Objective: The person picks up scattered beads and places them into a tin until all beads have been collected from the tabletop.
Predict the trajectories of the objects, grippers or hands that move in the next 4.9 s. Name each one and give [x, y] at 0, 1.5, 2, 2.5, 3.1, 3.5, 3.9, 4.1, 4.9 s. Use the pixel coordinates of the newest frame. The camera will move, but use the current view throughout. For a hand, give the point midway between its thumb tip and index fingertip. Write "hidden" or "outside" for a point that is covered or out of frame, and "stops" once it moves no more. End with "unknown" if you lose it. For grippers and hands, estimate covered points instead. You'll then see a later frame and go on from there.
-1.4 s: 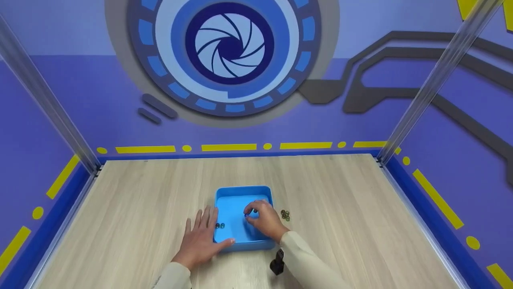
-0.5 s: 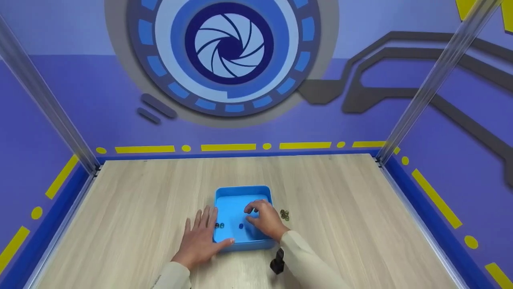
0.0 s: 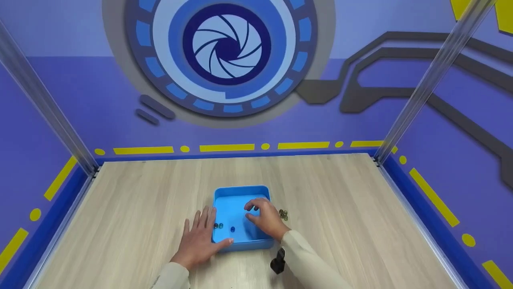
right hand: [248, 214] [255, 212] [258, 210] [261, 208] [266, 205] [268, 203] [272, 202] [275, 201] [282, 204]

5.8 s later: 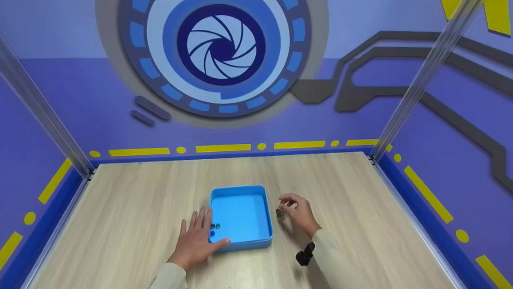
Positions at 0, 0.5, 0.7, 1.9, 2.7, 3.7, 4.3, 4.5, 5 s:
right hand: [283, 205] [285, 208] [285, 209] [285, 217] [285, 219] [286, 219] [286, 216] [285, 215] [283, 212]

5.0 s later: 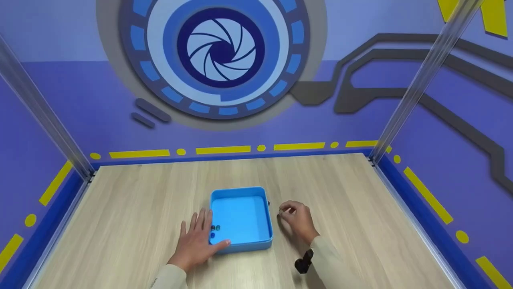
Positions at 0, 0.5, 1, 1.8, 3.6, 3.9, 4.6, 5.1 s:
green glass bead: [280, 210] [278, 209] [274, 208] [269, 208] [253, 208] [252, 209] [245, 210] [220, 236]
right hand: [283, 213] [282, 211] [278, 209] [273, 208] [257, 210] [255, 211] [250, 211] [251, 210]

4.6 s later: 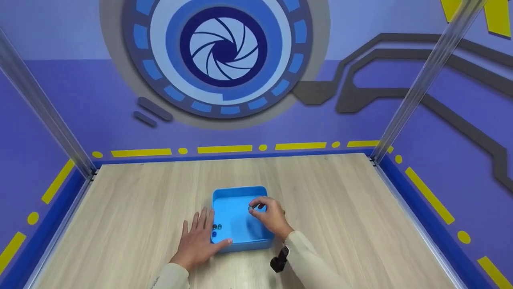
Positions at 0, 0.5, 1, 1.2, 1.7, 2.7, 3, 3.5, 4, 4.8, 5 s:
green glass bead: [250, 208] [226, 233] [226, 233] [226, 233] [226, 233] hidden hidden hidden hidden hidden hidden
right hand: [252, 210] [253, 209] [258, 207] [259, 207] [263, 206] [273, 207] [273, 206] [275, 207] stops

